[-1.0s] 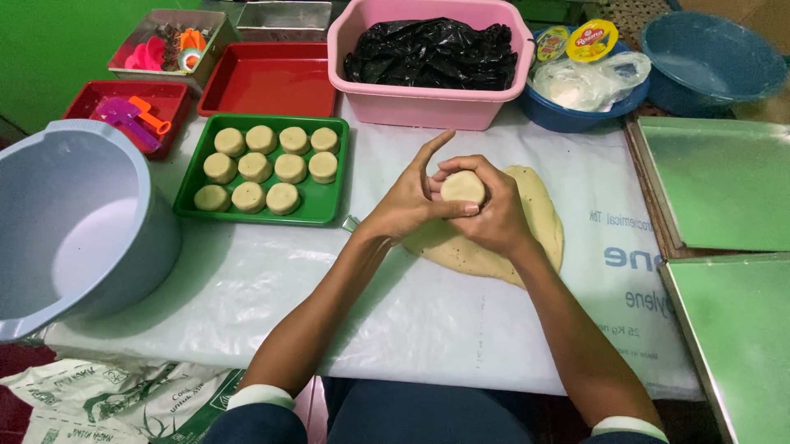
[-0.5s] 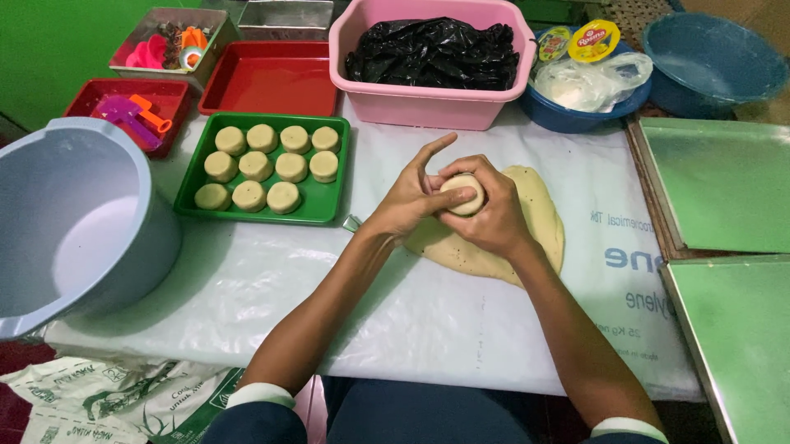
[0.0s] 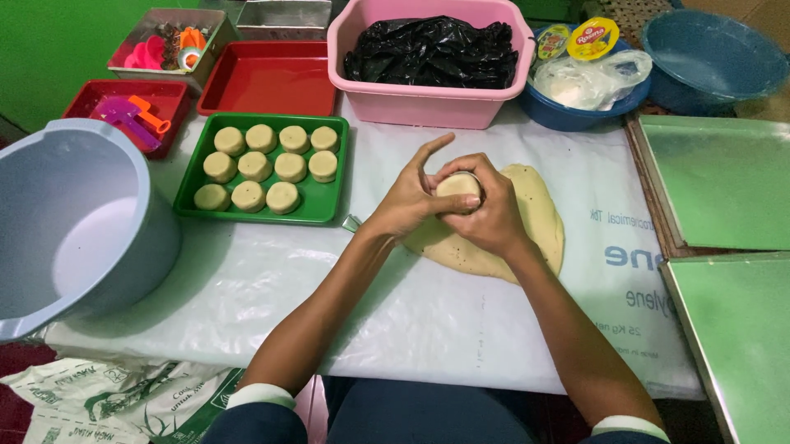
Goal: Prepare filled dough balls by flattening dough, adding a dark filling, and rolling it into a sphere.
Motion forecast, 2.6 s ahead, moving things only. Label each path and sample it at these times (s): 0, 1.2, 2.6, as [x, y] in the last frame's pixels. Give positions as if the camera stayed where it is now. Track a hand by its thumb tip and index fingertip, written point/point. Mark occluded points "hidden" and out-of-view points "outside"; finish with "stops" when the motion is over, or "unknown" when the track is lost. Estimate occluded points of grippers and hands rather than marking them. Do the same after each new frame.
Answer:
round pale dough ball: [458, 191] [454, 194] [442, 177]
left hand: [470, 204]/[450, 134] [463, 195]/[447, 142] [456, 176]/[464, 185]
right hand: [438, 208]/[443, 177] [429, 210]/[435, 183] [439, 209]/[437, 149]

